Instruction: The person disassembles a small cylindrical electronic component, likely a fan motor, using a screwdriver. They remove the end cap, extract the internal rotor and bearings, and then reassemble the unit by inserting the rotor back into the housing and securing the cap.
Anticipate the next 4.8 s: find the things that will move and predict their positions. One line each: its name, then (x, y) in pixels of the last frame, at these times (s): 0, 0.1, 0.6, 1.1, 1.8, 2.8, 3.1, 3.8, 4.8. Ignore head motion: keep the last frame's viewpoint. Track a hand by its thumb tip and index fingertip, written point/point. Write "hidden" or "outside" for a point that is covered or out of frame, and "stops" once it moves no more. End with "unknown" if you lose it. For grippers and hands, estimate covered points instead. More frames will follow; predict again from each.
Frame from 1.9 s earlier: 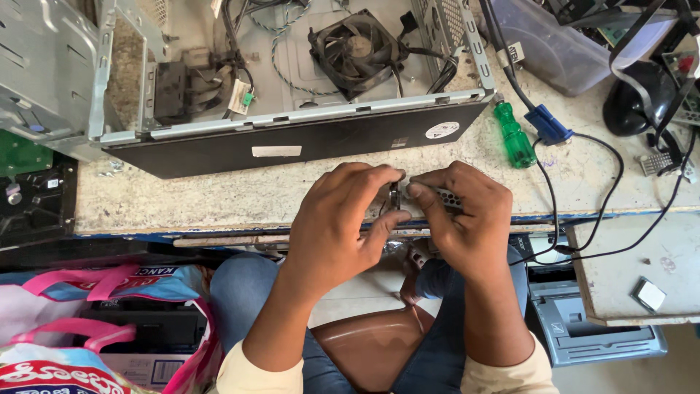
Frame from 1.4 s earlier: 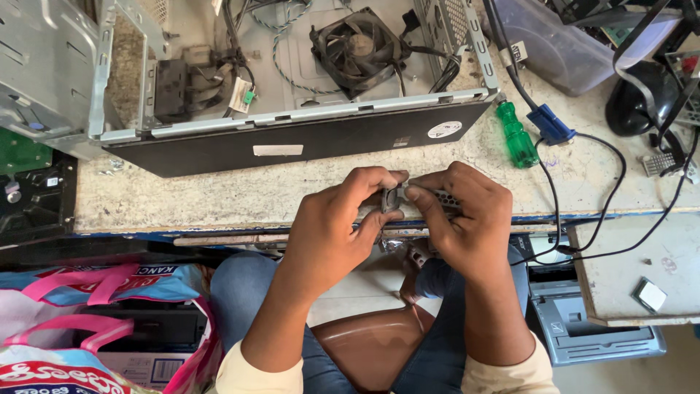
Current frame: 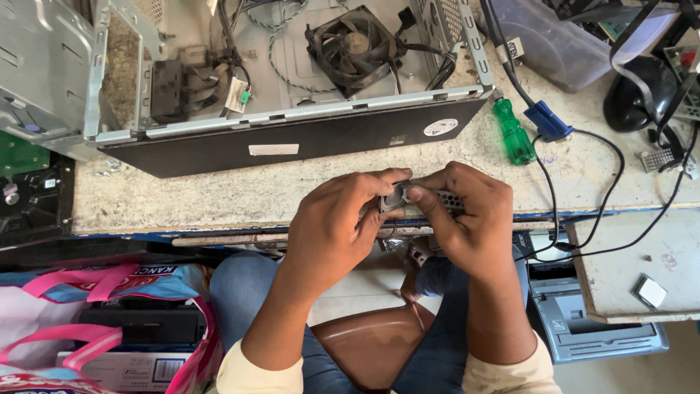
small square speaker-like component: (392, 198) (392, 198) (399, 194) (402, 197) (401, 193) (397, 189) (403, 201) (404, 209) (391, 209)
perforated metal slot bracket: (445, 200) (445, 200) (452, 200) (451, 202) (453, 202) (456, 196) (459, 190) (430, 206) (407, 213)
left hand: (379, 206)/(380, 189) (379, 205)/(379, 190) (381, 195)/(383, 201) (382, 199)/(386, 206) (386, 199)/(376, 201) (389, 205)/(379, 189) (389, 215)/(391, 192) (393, 224)/(400, 200) (403, 230)/(391, 187)
right hand: (414, 190)/(424, 192) (415, 189)/(423, 192) (420, 184)/(424, 185) (419, 190)/(424, 193) (419, 191)/(428, 191) (436, 185)/(442, 177) (445, 192)/(440, 190) (443, 212)/(437, 207) (434, 219)/(422, 205)

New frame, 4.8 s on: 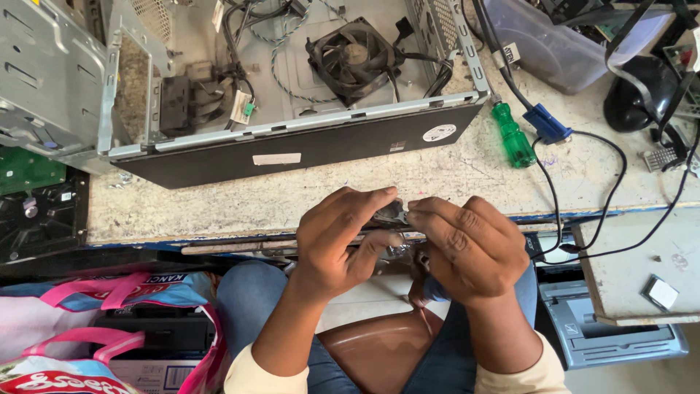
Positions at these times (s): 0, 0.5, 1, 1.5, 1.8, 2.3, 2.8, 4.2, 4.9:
small square speaker-like component: (390, 212) (382, 207) (377, 201) (377, 194) (380, 195) (374, 191) (367, 194) (369, 194) (354, 187)
perforated metal slot bracket: (407, 216) (401, 215) (392, 207) (393, 198) (392, 196) (391, 192) hidden hidden hidden
left hand: (403, 233)/(390, 191) (387, 215)/(383, 183) (378, 206)/(376, 178) (381, 198)/(379, 165) (381, 201)/(383, 167) (374, 198)/(379, 167) (366, 199)/(365, 170) (374, 204)/(377, 161) (357, 197)/(359, 158)
right hand: (435, 221)/(420, 208) (432, 218)/(413, 205) (416, 208)/(404, 199) (411, 200)/(404, 190) (421, 212)/(406, 195) (413, 197)/(404, 189) (398, 189)/(395, 180) (413, 219)/(386, 194) (391, 195)/(377, 183)

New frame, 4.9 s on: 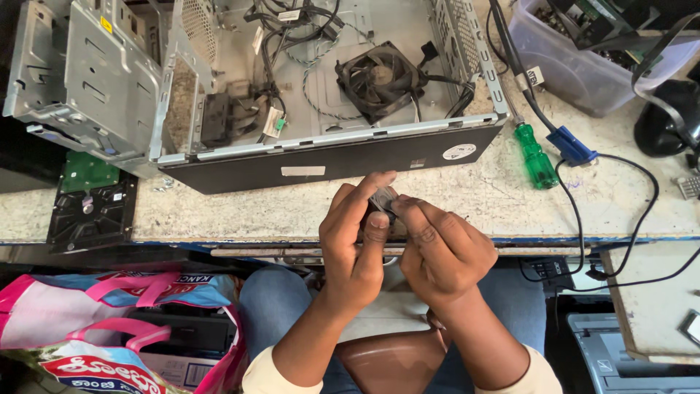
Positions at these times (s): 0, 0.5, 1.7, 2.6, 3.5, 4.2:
small square speaker-like component: (383, 201) (386, 199) (396, 208) (408, 209) stops
perforated metal slot bracket: hidden (399, 206) (427, 202) hidden (460, 199) (479, 191)
small round dark cap: hidden hidden hidden hidden (438, 190) (454, 180)
left hand: (385, 211)/(389, 175) (389, 208)/(391, 172) (419, 224)/(391, 171) (420, 225)/(410, 174) (412, 223)/(394, 185) (418, 224)/(401, 186)
right hand: (418, 211)/(405, 199) (414, 204)/(409, 195) (433, 199)/(428, 189) (435, 210)/(424, 194) (453, 196)/(452, 187) (476, 193)/(470, 183)

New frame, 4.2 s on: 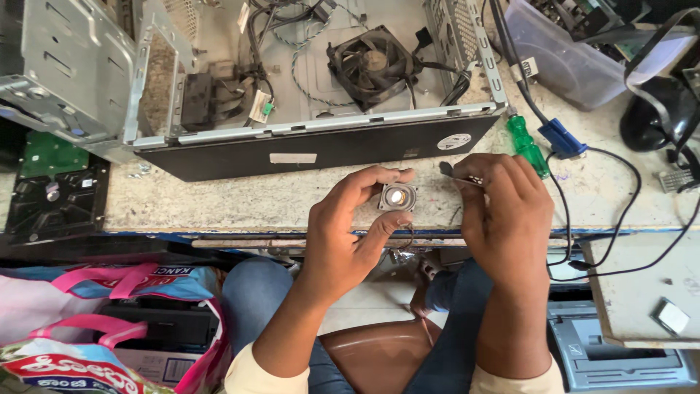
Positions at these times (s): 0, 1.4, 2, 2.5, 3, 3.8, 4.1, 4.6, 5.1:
small square speaker-like component: (397, 197) (416, 213) (417, 217) (418, 223) (417, 209) (414, 215) (416, 221) (416, 233) (416, 241)
perforated metal slot bracket: (471, 181) (460, 224) (462, 231) (465, 227) (468, 223) (436, 222) (440, 229) (436, 237) (436, 243)
small round dark cap: (446, 169) (428, 177) stops
left hand: (410, 214)/(394, 174) (402, 223)/(425, 184) (410, 231)/(420, 193) (429, 237)/(416, 203) (404, 226)/(421, 186) (412, 229)/(421, 188) (418, 237)/(425, 196) (412, 250)/(424, 211) (413, 259)/(428, 220)
right hand: (468, 183)/(463, 172) (434, 203)/(439, 210) (433, 205)/(436, 219) (440, 210)/(445, 224) (451, 199)/(457, 212) (424, 222)/(437, 218) (423, 231)/(440, 222) (423, 241)/(441, 231) (424, 250)/(444, 242)

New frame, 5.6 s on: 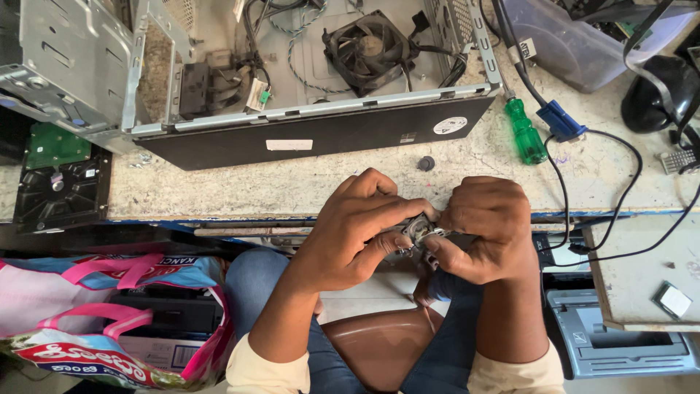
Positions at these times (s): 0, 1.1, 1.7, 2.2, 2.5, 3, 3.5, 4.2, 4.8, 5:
small square speaker-like component: (416, 230) (400, 181) (386, 190) (391, 186) (393, 189) (389, 189) (394, 193) (395, 198) stops
perforated metal slot bracket: (440, 232) (428, 190) (425, 194) (413, 194) (409, 197) (445, 206) (407, 199) (407, 202) (423, 209) (412, 203)
left hand: (414, 247)/(425, 207) (391, 200)/(403, 153) (391, 205)/(389, 169) (395, 204)/(395, 161) (393, 206)/(398, 164) (390, 204)/(396, 169) (403, 212)/(397, 174) (401, 219)/(406, 181) (405, 214)/(403, 181) (408, 218)/(403, 183)
right hand: (431, 241)/(453, 233) (406, 189)/(421, 182) (411, 206)/(426, 183) (423, 210)/(422, 191) (432, 211)/(418, 185) (453, 189)/(442, 180) (425, 212)/(416, 187) (426, 213)/(417, 198) (433, 212)/(433, 197) (424, 218)/(423, 196)

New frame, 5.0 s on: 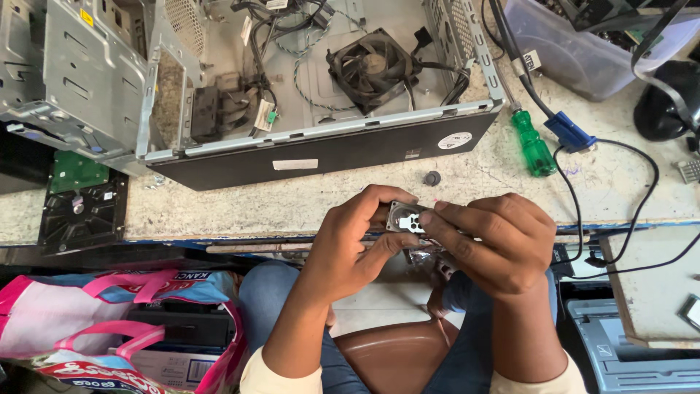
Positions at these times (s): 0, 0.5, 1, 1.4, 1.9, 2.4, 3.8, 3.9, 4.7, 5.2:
small square speaker-like component: (405, 219) (403, 222) (408, 230) (402, 228) (394, 235) (397, 233) (402, 210) (403, 210) stops
perforated metal slot bracket: (418, 223) (417, 229) (418, 235) (413, 235) (410, 245) (408, 239) (424, 218) (426, 217) (443, 223) (439, 221)
left hand: (415, 237)/(409, 202) (417, 247)/(411, 207) (415, 257)/(417, 218) (410, 257)/(413, 219) (393, 257)/(410, 228) (401, 255)/(408, 222) (405, 221)/(406, 188) (406, 220)/(406, 187) (397, 216)/(405, 198) (419, 227)/(403, 195)
right hand: (431, 238)/(429, 216) (434, 235)/(427, 222) (437, 243)/(430, 228) (431, 252)/(423, 228) (418, 254)/(416, 236) (419, 283)/(418, 233) (422, 212)/(430, 212) (423, 212)/(431, 216) (433, 221)/(436, 233) (427, 222)/(431, 225)

